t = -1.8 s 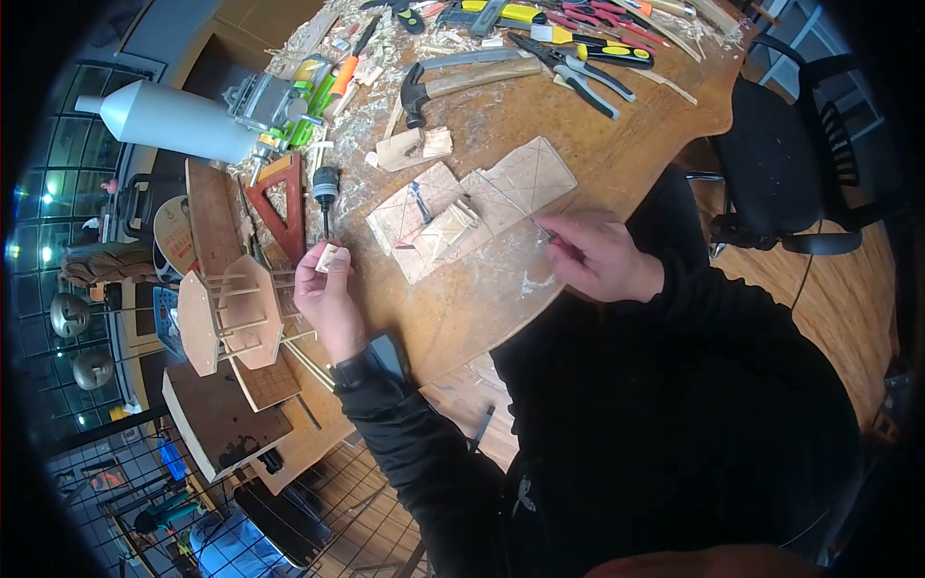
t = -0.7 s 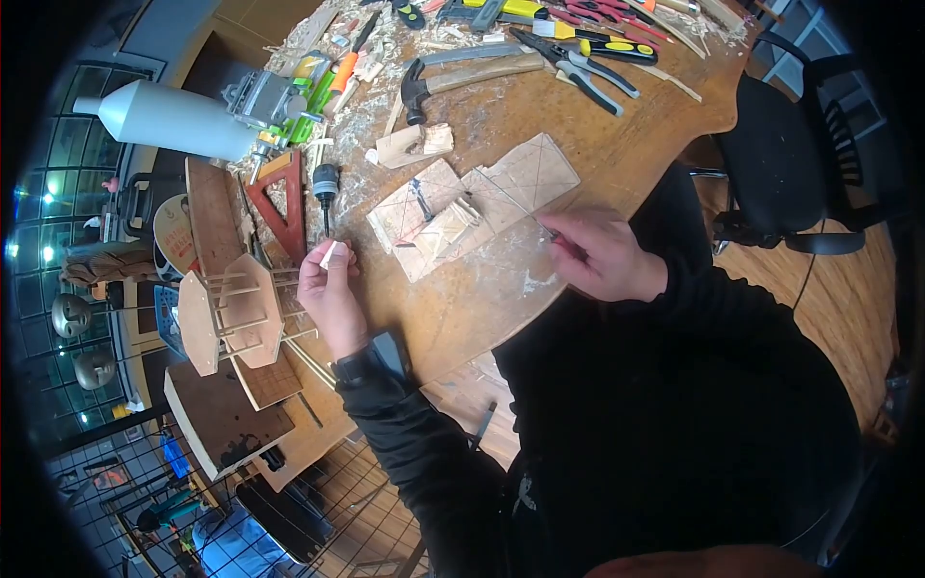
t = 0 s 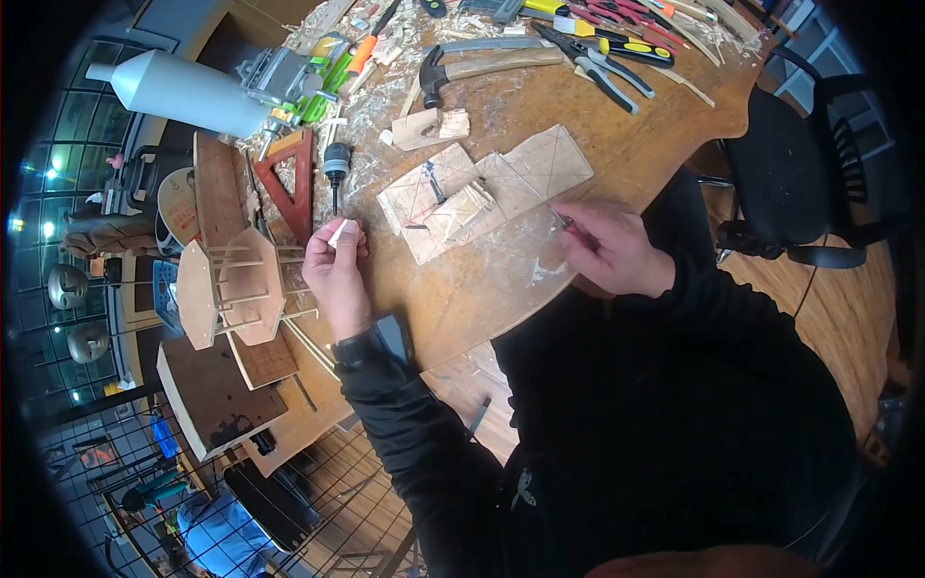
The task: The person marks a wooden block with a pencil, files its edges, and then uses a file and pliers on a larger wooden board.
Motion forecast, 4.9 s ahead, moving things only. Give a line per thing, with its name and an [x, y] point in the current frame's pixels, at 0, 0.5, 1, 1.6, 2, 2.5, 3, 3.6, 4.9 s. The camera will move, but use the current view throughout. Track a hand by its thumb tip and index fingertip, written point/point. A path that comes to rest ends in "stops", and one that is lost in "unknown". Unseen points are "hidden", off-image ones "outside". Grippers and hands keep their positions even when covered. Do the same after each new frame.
red-handled needle file: [545, 202] [543, 210] [544, 208] [543, 208] [545, 210] [548, 211] [549, 208] [548, 208] [536, 220]
right hand: [565, 238]/[553, 206] [566, 241]/[556, 214] [566, 240]/[555, 213] [565, 240]/[555, 215] [567, 240]/[555, 216] [564, 240]/[554, 210] [565, 240]/[554, 212] [566, 242]/[556, 216] [563, 242]/[550, 224]

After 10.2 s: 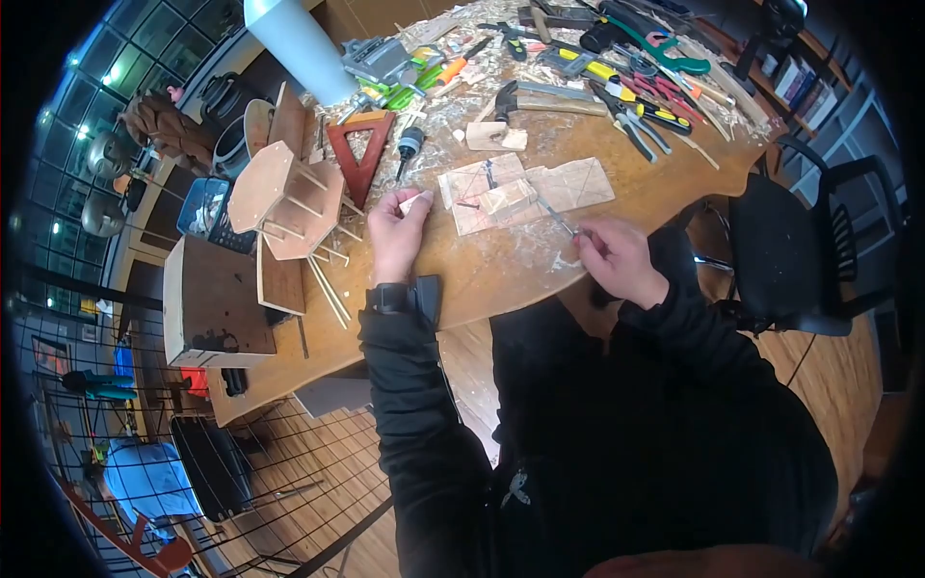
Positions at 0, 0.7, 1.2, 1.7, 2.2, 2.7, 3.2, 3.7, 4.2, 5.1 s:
red-handled needle file: [561, 221] [563, 221] [564, 221] [564, 218] [562, 213] [545, 214] [538, 207] [539, 206] [543, 209] [694, 247]
left hand: [427, 194]/[423, 196] [426, 193]/[423, 195] [425, 194]/[421, 194] [423, 194]/[418, 192] [403, 188]/[391, 181] [523, 210]/[496, 196] [517, 211]/[499, 196] stops
right hand: [581, 238]/[581, 226] [582, 236]/[582, 226] [583, 236]/[583, 229] [578, 238]/[578, 229] [577, 237]/[577, 232] [563, 250]/[549, 225] [561, 246]/[548, 222] [562, 245]/[549, 222] [563, 245]/[551, 222] [693, 271]/[695, 251]

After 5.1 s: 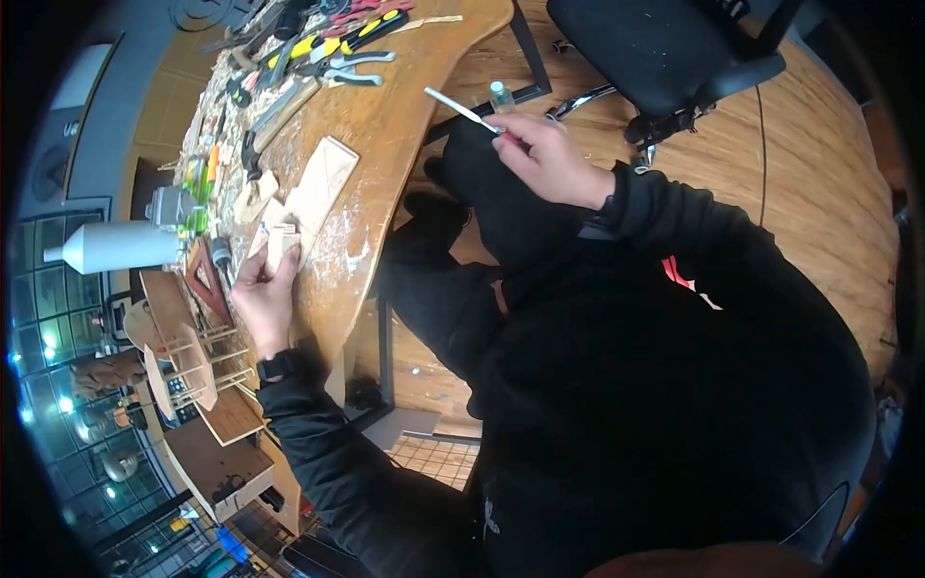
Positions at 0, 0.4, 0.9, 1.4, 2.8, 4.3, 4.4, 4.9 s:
red-handled needle file: [480, 120] [483, 111] [502, 175] [496, 183] [338, 120] [310, 126] stops
layered wooden block: [282, 243] [281, 249] [284, 250] [280, 245] [236, 286] [230, 297] stops
left hand: [292, 250]/[276, 247] [291, 252]/[273, 244] [294, 253]/[277, 254] [288, 252]/[267, 227] [239, 287]/[228, 290] [259, 262]/[253, 265] stops
right hand: [500, 145]/[487, 122] [508, 138]/[504, 125] [505, 188]/[524, 189] [499, 200]/[522, 197] [370, 127]/[357, 114] [347, 100]/[332, 86] [348, 82]/[335, 64] [352, 85]/[337, 56]

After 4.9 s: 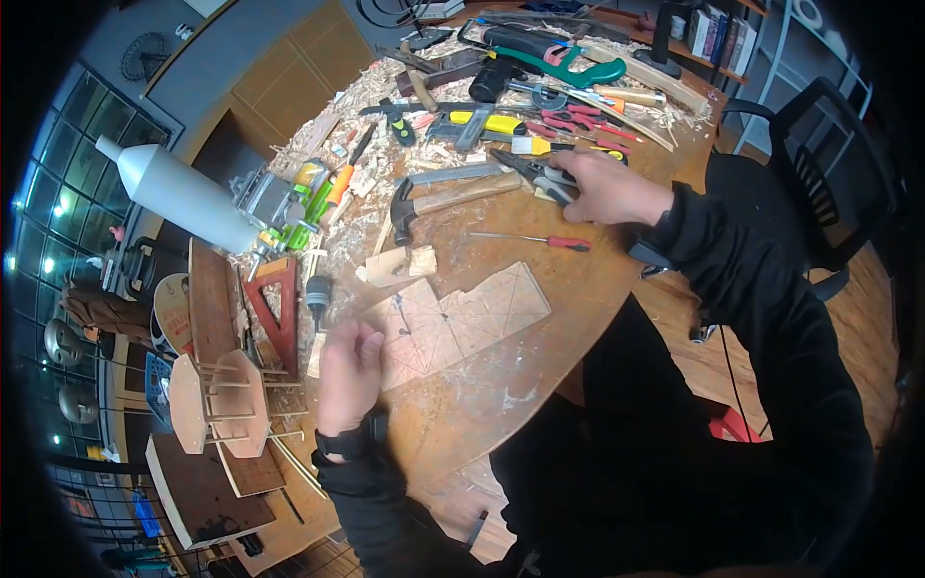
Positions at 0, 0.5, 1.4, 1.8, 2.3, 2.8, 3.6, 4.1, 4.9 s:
gray and black long-nose pliers: [542, 176] [532, 207] [490, 277] [493, 257] [490, 252] [506, 220] stops
right hand: [567, 213]/[553, 167] [567, 232]/[542, 194] [531, 289]/[503, 271] [531, 270]/[510, 257] [526, 264]/[504, 244] [540, 227]/[515, 209] [812, 498]/[820, 505] unknown

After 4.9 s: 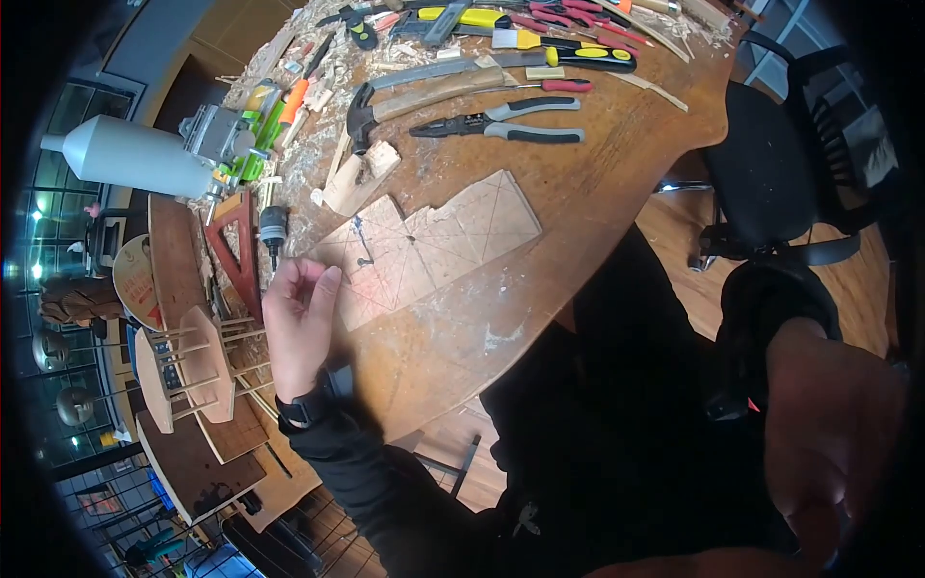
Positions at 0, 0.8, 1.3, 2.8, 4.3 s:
left hand: [334, 271]/[328, 277] [325, 269]/[322, 276] [338, 272]/[322, 241] [331, 270]/[316, 244] [340, 272]/[334, 265]

